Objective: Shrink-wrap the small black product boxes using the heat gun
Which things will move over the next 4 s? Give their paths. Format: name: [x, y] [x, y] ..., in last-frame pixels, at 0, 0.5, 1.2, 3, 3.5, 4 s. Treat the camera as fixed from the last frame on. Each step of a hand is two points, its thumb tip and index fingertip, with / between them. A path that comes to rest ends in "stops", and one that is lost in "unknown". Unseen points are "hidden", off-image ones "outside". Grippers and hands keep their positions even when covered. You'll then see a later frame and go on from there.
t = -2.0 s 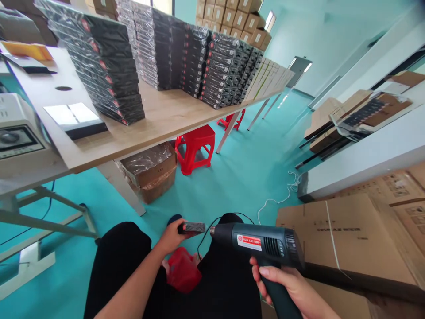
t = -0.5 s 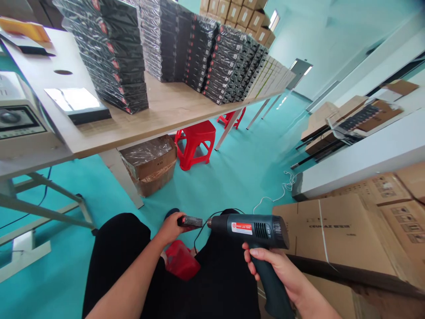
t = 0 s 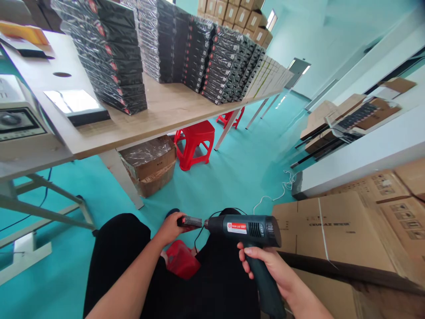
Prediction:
small black product box: [191, 222] [184, 224] [182, 221] [183, 227] [187, 233] [179, 225]
dark teal heat gun: [247, 231] [235, 230] [261, 239] [239, 258] [232, 228] [231, 222]
left hand: [190, 228]/[189, 220] [188, 231]/[188, 223] [177, 211]/[180, 208] [187, 215]/[179, 209] [185, 213]/[189, 211] [176, 210]/[184, 214]
right hand: [247, 248]/[239, 246] [236, 250]/[228, 246] [264, 257]/[252, 253] [243, 289]/[232, 283] [231, 246]/[224, 243] [237, 246]/[229, 243]

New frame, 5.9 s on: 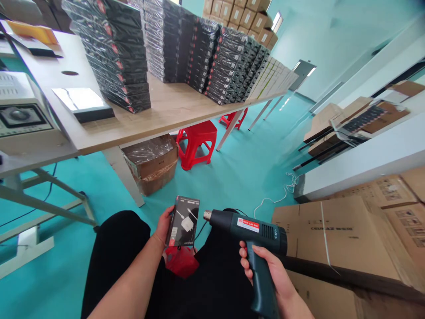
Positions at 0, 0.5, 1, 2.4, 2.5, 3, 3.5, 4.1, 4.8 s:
small black product box: [184, 222] [188, 228] [185, 228] [185, 223] [185, 222] [183, 219] [174, 211] [166, 212] [174, 211]
dark teal heat gun: [253, 233] [248, 225] [232, 215] [243, 205] [241, 210] [233, 243] [237, 229] [221, 229] [228, 233]
left hand: [177, 207]/[189, 210] [185, 212]/[193, 218] [182, 212]/[190, 217] [178, 208]/[188, 212] [178, 208]/[188, 212] [175, 206]/[185, 210] [165, 203]/[173, 202] [161, 205]/[172, 205] [160, 205]/[173, 205]
right hand: [254, 247]/[243, 244] [247, 237]/[237, 234] [231, 242]/[223, 237] [241, 223]/[234, 220] [243, 230]/[235, 227] [239, 265]/[230, 260] [236, 254]/[227, 248] [224, 250]/[217, 245] [228, 253]/[221, 247]

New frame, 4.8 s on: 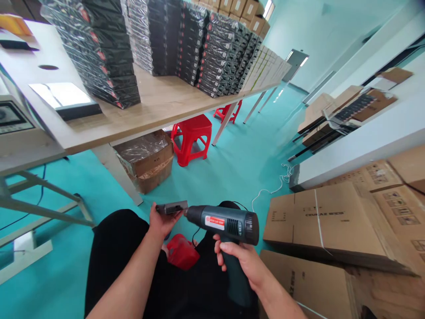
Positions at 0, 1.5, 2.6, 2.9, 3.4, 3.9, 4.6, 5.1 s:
small black product box: [171, 207] [174, 209] [183, 225] [179, 220] [174, 214] [175, 213] [173, 216] [177, 222]
dark teal heat gun: [225, 224] [237, 245] [244, 215] [231, 230] [229, 237] [234, 240] [248, 226] [243, 215]
left hand: [157, 203]/[170, 202] [167, 209]/[172, 203] [179, 213]/[181, 212] [173, 210]/[176, 209] [168, 207]/[171, 205] [165, 207]/[168, 205] [166, 201]/[184, 200] [176, 204]/[190, 209]
right hand: [226, 243]/[218, 238] [240, 265]/[231, 257] [243, 233]/[234, 228] [236, 252]/[228, 249] [235, 261]/[227, 255] [236, 265]/[226, 258] [249, 243]/[237, 239] [243, 229]/[233, 226]

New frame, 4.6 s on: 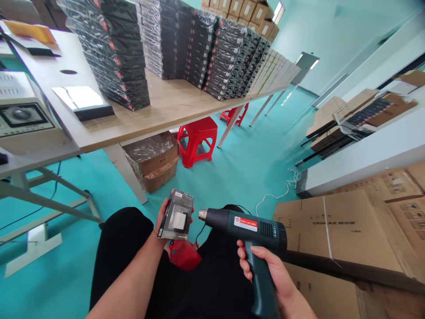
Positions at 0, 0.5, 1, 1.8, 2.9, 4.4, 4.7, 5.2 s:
dark teal heat gun: [251, 230] [247, 218] [220, 218] [238, 206] [231, 225] [229, 235] [213, 246] [232, 231]
left hand: [170, 200]/[188, 201] [179, 204]/[193, 210] [178, 204]/[188, 207] [176, 203]/[187, 205] [174, 201]/[188, 203] unknown
right hand: [252, 247]/[240, 243] [246, 232]/[236, 229] [225, 246]/[217, 242] [240, 227]/[232, 224] [234, 249]/[226, 244] [230, 262]/[222, 256] [223, 271]/[212, 264] [230, 256]/[221, 249]

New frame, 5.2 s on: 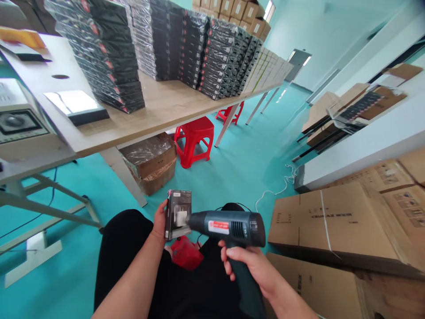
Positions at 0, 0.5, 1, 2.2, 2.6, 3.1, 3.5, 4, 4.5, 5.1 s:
small black product box: [178, 214] [179, 219] [177, 219] hidden [170, 209] [163, 209] [169, 208] [172, 207] [173, 206] [172, 210]
dark teal heat gun: [230, 227] [229, 196] [216, 212] [232, 222] [227, 218] [215, 218] [224, 213] [234, 216] [242, 220] [239, 228]
right hand: [228, 251]/[219, 246] [226, 215]/[220, 212] [219, 233]/[212, 228] [232, 246]/[223, 241] [225, 239]/[217, 234] [218, 237]/[211, 234] [222, 234]/[214, 229] [233, 232]/[225, 229] [243, 237]/[234, 233] [242, 248]/[232, 244]

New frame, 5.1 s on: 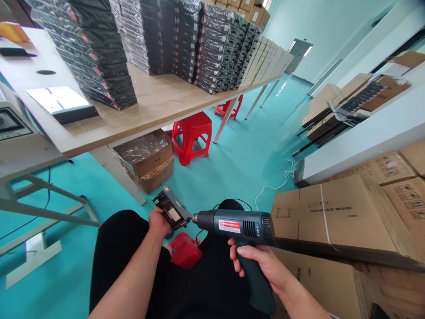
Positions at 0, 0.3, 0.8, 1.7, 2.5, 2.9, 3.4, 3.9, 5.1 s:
small black product box: [172, 209] [173, 210] [176, 215] [182, 224] [175, 214] [174, 214] [168, 217] [173, 221] hidden
dark teal heat gun: [239, 228] [239, 229] [243, 224] [239, 213] [235, 239] [241, 239] [245, 214] [225, 202] [227, 194]
right hand: [242, 249]/[233, 244] [238, 254]/[230, 248] [244, 246]/[234, 239] [239, 234]/[230, 230] [236, 267]/[227, 261] [247, 262]/[233, 257] [246, 229]/[236, 225] [227, 218]/[217, 216] [224, 210]/[218, 208]

